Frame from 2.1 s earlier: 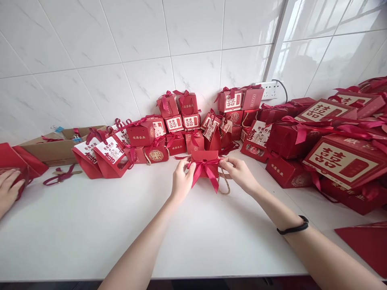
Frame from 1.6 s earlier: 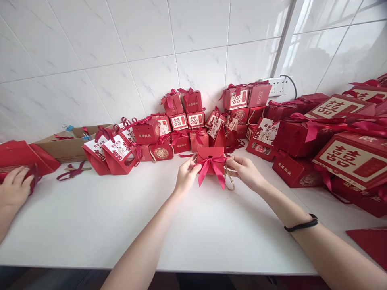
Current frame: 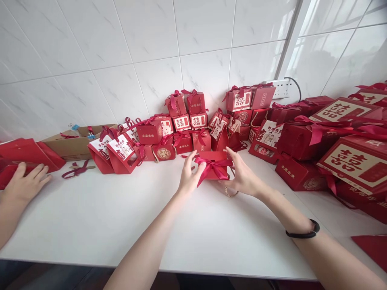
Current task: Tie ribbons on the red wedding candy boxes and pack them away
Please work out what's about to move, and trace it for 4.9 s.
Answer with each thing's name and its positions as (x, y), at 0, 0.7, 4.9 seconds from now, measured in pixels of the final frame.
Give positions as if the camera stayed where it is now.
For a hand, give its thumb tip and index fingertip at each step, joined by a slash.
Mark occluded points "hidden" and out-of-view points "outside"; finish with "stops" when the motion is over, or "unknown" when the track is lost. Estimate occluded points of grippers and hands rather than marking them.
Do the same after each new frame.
left hand: (203, 162)/(199, 154) (218, 178)/(218, 182) unknown
right hand: (220, 179)/(224, 147) (215, 179)/(230, 147) (51, 211)/(49, 208)

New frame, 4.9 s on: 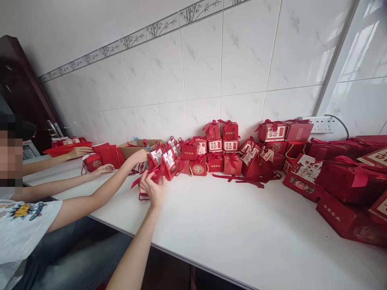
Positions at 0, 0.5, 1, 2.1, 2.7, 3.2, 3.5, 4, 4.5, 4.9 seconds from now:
red candy box with ribbon and red cord: hidden (171, 183) (269, 221) (253, 191) (250, 191) (246, 189) stops

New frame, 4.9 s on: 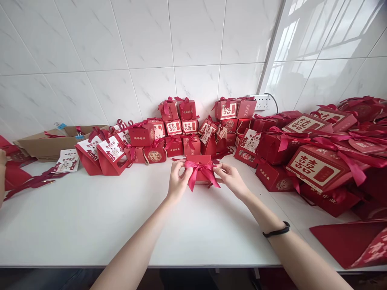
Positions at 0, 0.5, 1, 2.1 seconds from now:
left hand: (190, 167)/(190, 168) (198, 174)/(195, 174) (190, 171)/(195, 172) (192, 169)/(190, 176)
right hand: (212, 165)/(216, 173) (206, 182)/(214, 155) (208, 182)/(216, 155) (216, 165)/(217, 172)

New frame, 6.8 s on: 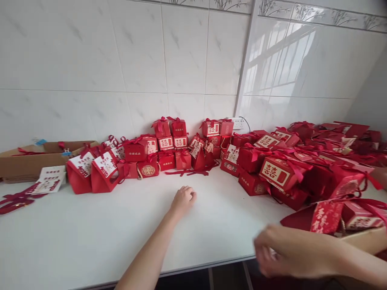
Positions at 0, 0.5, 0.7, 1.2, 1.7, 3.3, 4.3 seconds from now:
red candy box with ribbon and gold emblem: (135, 151) (135, 151) (135, 151) (137, 139) (194, 173) (195, 178) (196, 177)
left hand: (193, 193)/(193, 198) (155, 177)/(145, 173) (151, 166)/(135, 162) (147, 142)/(122, 136) (194, 186)/(185, 171) unknown
right hand: (232, 226)/(235, 228) (184, 194)/(183, 198) (183, 198)/(182, 201) (182, 197)/(182, 200) (205, 169)/(201, 167) (204, 173)/(206, 180) (207, 170)/(208, 174)

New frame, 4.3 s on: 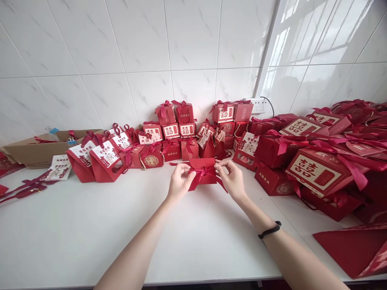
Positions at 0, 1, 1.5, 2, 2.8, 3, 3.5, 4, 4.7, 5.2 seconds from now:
red candy box with ribbon and gold emblem: (203, 172) (202, 171) (202, 171) (202, 170) (202, 171) (202, 171) (202, 171) (202, 171) (202, 171) (200, 185)

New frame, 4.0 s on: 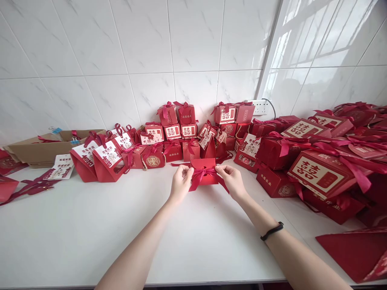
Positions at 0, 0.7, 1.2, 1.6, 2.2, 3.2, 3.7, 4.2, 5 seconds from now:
red candy box with ribbon and gold emblem: (204, 172) (204, 172) (202, 186) (203, 185) (199, 183) (211, 173) (199, 179) (202, 172) (205, 171)
left hand: (194, 168)/(190, 174) (193, 168)/(189, 174) (192, 168)/(188, 169) (190, 174)/(192, 172) (189, 174)/(192, 173) (191, 168)/(197, 163) (181, 162)/(192, 165) (190, 167)/(188, 173) (196, 173)/(194, 179)
right hand: (215, 165)/(216, 172) (215, 165)/(216, 172) (213, 168)/(214, 170) (215, 185)/(213, 164) (207, 186)/(208, 161) (223, 161)/(208, 170) (206, 189)/(209, 164) (208, 187)/(209, 162) (213, 184)/(212, 160)

